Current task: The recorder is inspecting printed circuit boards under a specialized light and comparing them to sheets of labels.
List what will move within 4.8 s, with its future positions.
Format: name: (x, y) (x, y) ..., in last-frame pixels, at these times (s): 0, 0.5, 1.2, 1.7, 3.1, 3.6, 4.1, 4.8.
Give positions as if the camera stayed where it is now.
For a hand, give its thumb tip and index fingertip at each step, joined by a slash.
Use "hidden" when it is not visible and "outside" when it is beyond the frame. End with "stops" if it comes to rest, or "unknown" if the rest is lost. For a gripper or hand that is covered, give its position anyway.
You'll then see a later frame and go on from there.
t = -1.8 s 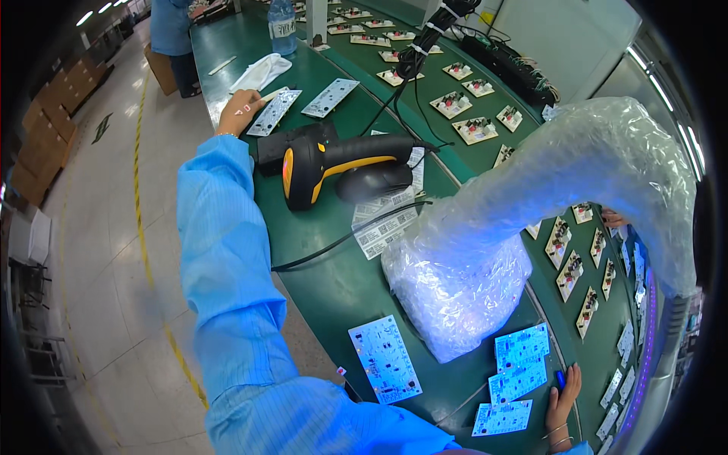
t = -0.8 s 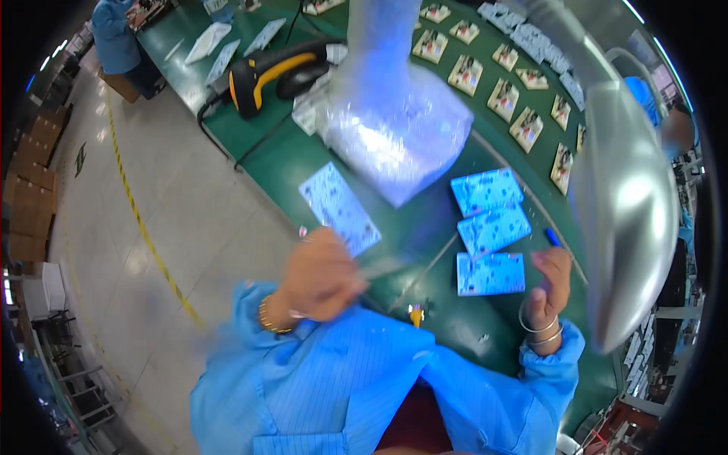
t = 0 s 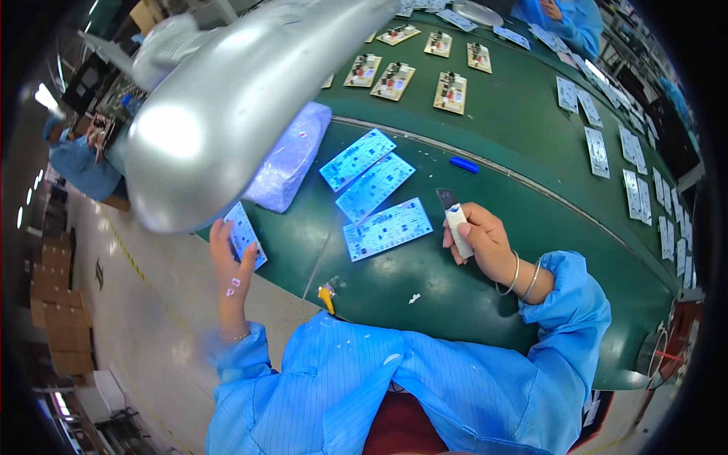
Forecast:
blade with white taped handle: (456, 224) (458, 208) (477, 200) (388, 77) hidden hidden hidden hidden
printed circuit board: (243, 235) (237, 231) (248, 235) (345, 105) hidden hidden hidden hidden
left hand: (256, 246)/(234, 222) (252, 247)/(216, 220) (252, 259)/(215, 228) (335, 130)/(296, 91) (254, 110)/(314, 90) (252, 108)/(321, 86) (253, 106)/(320, 84) (254, 101)/(320, 68)
right hand: (461, 222)/(448, 223) (462, 215)/(453, 215) (480, 198)/(479, 182) (372, 93)/(378, 87) (391, 160)/(393, 143) (392, 158)/(395, 138) (398, 152)/(399, 136) (386, 143)/(381, 155)

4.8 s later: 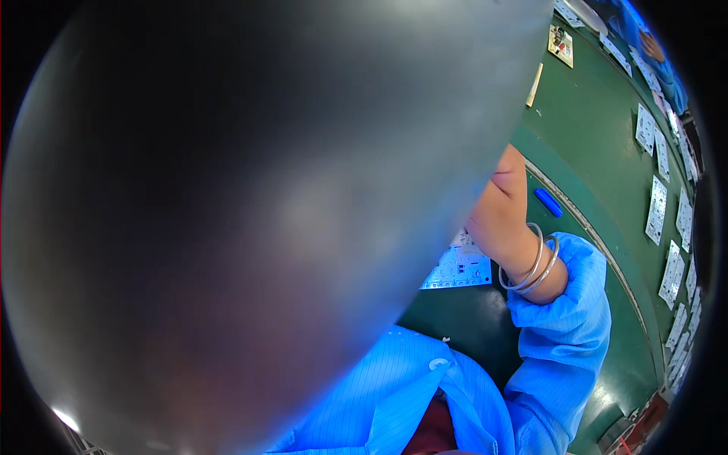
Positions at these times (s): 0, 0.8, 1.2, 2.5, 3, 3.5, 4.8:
left hand: (261, 87)/(385, 32) (260, 77)/(382, 30) (256, 70)/(364, 21) (264, 61)/(394, 19) (281, 53)/(406, 19) (279, 49)/(406, 19) (287, 47)/(409, 25)

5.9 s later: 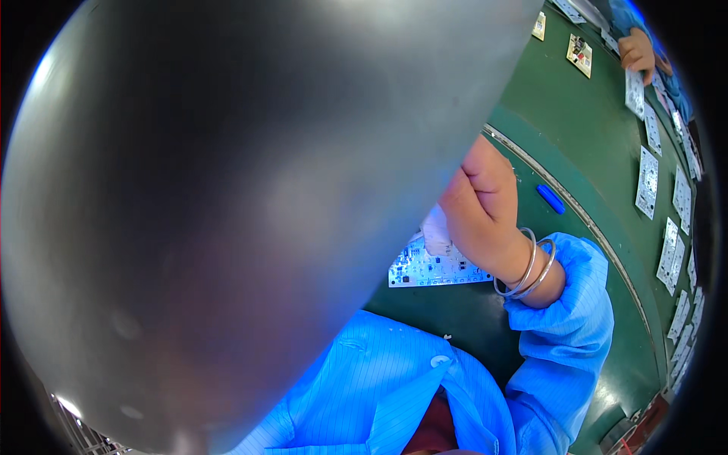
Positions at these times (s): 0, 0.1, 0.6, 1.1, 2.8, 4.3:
blade with white taped handle: (436, 230) (436, 229) (441, 231) (439, 222) (439, 186) (520, 304)
left hand: (253, 90)/(387, 37) (251, 92)/(376, 37) (239, 90)/(378, 28) (248, 84)/(384, 30) (291, 63)/(416, 76) (387, 70)/(469, 81)
right hand: (448, 165)/(423, 161) (447, 163)/(423, 161) (455, 169)/(427, 152) (451, 164)/(427, 158) (449, 140)/(452, 153) (528, 432)/(549, 416)

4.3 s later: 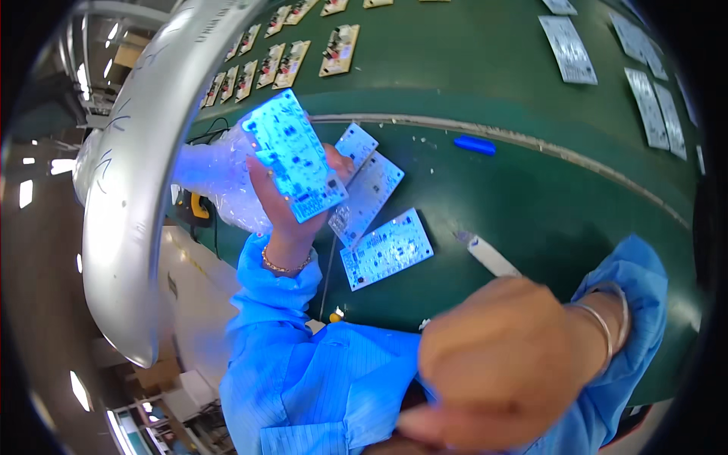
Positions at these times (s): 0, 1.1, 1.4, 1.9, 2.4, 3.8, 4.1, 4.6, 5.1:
printed circuit board: (292, 156) (362, 45) (377, 36) (349, 42) stops
printed circuit board: (568, 49) (551, 46) (541, 54) (449, 81) (348, 142) (350, 142) (350, 120) (364, 146) (419, 42)
left hand: (246, 154)/(310, 115) (385, 43)/(352, 13) (397, 50)/(373, 19) (379, 134)/(361, 61) (334, 178)/(289, 132) (329, 184)/(240, 159) (298, 163)/(302, 119) (275, 140)/(344, 158) (298, 137)/(339, 147)
right hand: (417, 406)/(461, 388) (520, 75)/(534, 54) (534, 82)/(558, 54) (482, 106)/(472, 54) (393, 144)/(335, 108) (398, 150)/(382, 75) (400, 141)/(388, 88) (400, 108)/(396, 121) (448, 42)/(443, 50)

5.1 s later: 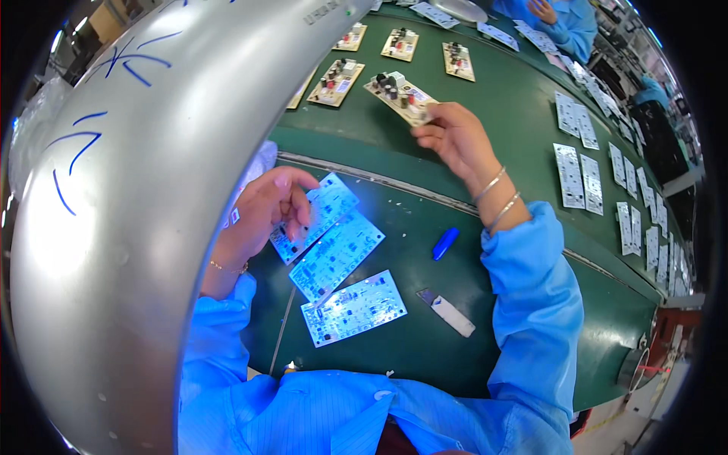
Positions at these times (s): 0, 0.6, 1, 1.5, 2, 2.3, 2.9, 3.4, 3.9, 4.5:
printed circuit board: (400, 98) (380, 105) stops
printed circuit board: (569, 175) (569, 175) (569, 175) (569, 175) (569, 175) (569, 175) (558, 167) (343, 160) (308, 165) (304, 176)
left hand: (278, 167)/(312, 185) (278, 197)/(286, 192) (270, 191)/(266, 160) (269, 189)/(250, 149) (276, 202)/(249, 155) (279, 198)/(252, 155) (292, 214)/(277, 170) (310, 222)/(262, 141) (294, 220)/(235, 156) (295, 218)/(234, 156)
right hand: (431, 102)/(423, 108) (450, 134)/(460, 112) (581, 57)/(585, 48) (657, 177)/(658, 173) (471, 212)/(469, 188) (653, 130)/(662, 103) (542, 182)/(559, 162) (383, 176)/(352, 135) (344, 177)/(345, 103) (360, 179)/(358, 119)

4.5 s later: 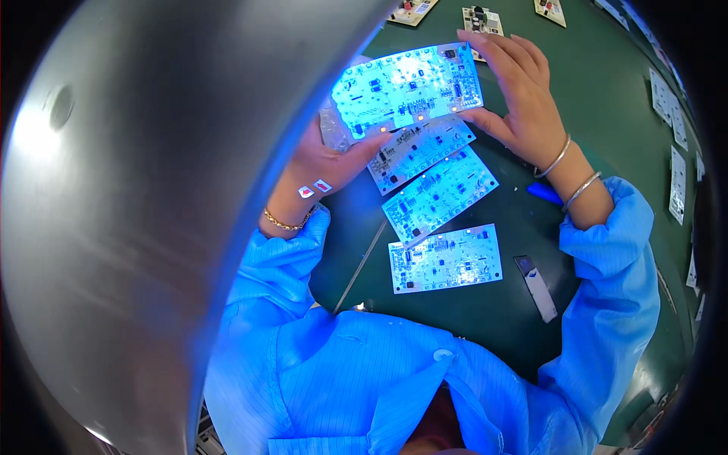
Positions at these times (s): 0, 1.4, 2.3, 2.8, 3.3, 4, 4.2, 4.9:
printed circuit board: (407, 89) (424, 113) (446, 97) (513, 61) (567, 66) (557, 52) stops
printed circuit board: (677, 185) (677, 185) (677, 185) (677, 185) (677, 185) (659, 155) (571, 107) (469, 95)
left hand: (389, 140)/(317, 57) (345, 89)/(379, 95) (336, 76)/(378, 80) (338, 82)/(362, 60) (360, 98)/(383, 75) (344, 72)/(354, 93) (343, 94)/(341, 79) (394, 147)/(330, 59)
right hand: (466, 108)/(468, 39) (484, 105)/(485, 131) (493, 65)/(474, 93) (565, 73)/(546, 84) (576, 98)/(585, 118) (652, 167)/(674, 151) (583, 137)/(599, 96) (489, 129)/(506, 56)

